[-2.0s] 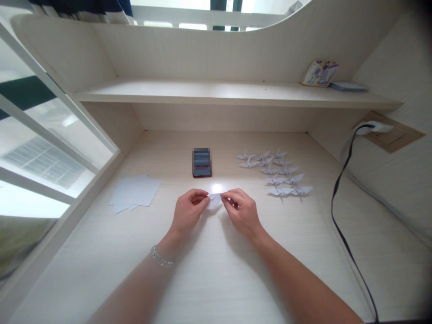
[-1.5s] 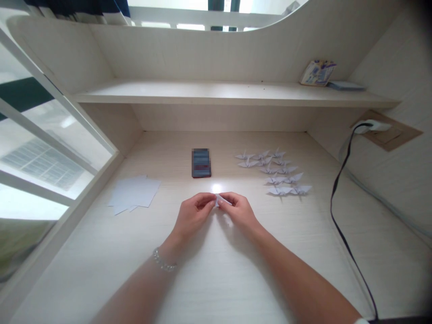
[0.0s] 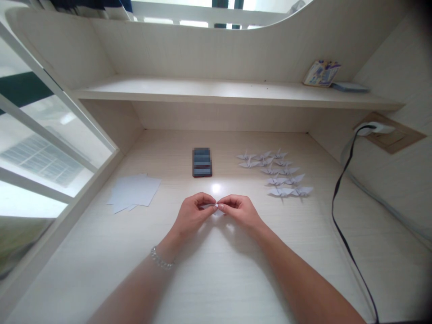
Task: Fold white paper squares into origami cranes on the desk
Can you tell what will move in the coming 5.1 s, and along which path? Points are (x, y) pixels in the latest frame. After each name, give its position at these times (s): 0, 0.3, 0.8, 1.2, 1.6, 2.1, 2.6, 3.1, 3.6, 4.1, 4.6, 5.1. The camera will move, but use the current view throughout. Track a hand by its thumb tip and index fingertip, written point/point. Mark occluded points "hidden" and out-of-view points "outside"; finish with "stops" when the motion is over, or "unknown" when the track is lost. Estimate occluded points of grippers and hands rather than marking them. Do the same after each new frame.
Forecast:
right hand: (220, 206)/(217, 205) (222, 205)/(218, 205) (222, 206)/(216, 206) (222, 206)/(217, 206) (222, 207)/(216, 206) (224, 202)/(222, 198) (222, 206)/(220, 209) (222, 207)/(221, 211) (222, 208)/(219, 212) (225, 211)/(220, 214) (225, 206)/(221, 208) (226, 210)/(223, 214)

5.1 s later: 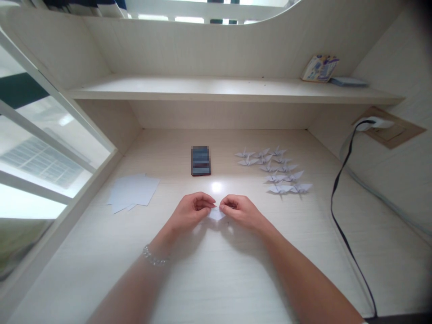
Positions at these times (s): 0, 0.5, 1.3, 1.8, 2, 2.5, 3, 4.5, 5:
partly folded white origami paper: (216, 213) (215, 211) (216, 200) (217, 198) (216, 199) (213, 202) (215, 200) (215, 209) (218, 210)
left hand: (210, 211)/(215, 204) (208, 207)/(212, 202) (220, 207)/(218, 205) (215, 201)/(216, 200) (218, 205)/(217, 199) (214, 204)/(213, 198) (214, 202)/(214, 196) (214, 207)/(216, 204) (215, 208)/(216, 206)
right hand: (224, 208)/(221, 212) (224, 207)/(220, 211) (223, 198)/(221, 202) (217, 205)/(219, 198) (216, 206)/(219, 197) (219, 202)/(219, 201) (219, 202)/(216, 197) (218, 207)/(216, 205) (218, 205)/(217, 204)

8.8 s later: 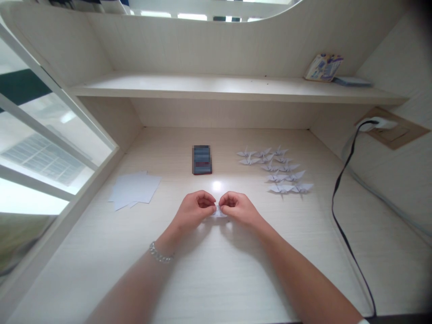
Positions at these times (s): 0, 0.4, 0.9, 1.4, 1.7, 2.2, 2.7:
partly folded white origami paper: (217, 212) (217, 209) (219, 209) (218, 207) (217, 202) (216, 196) (217, 197)
left hand: (217, 208)/(215, 204) (215, 207)/(214, 202) (216, 207)/(217, 203) (215, 206)/(213, 203) (212, 203)/(212, 198) (215, 198)/(216, 193) (211, 196)/(209, 192)
right hand: (225, 209)/(220, 208) (223, 208)/(220, 203) (223, 206)/(222, 203) (226, 206)/(222, 202) (229, 197)/(226, 195) (218, 200)/(215, 192) (222, 197)/(219, 197)

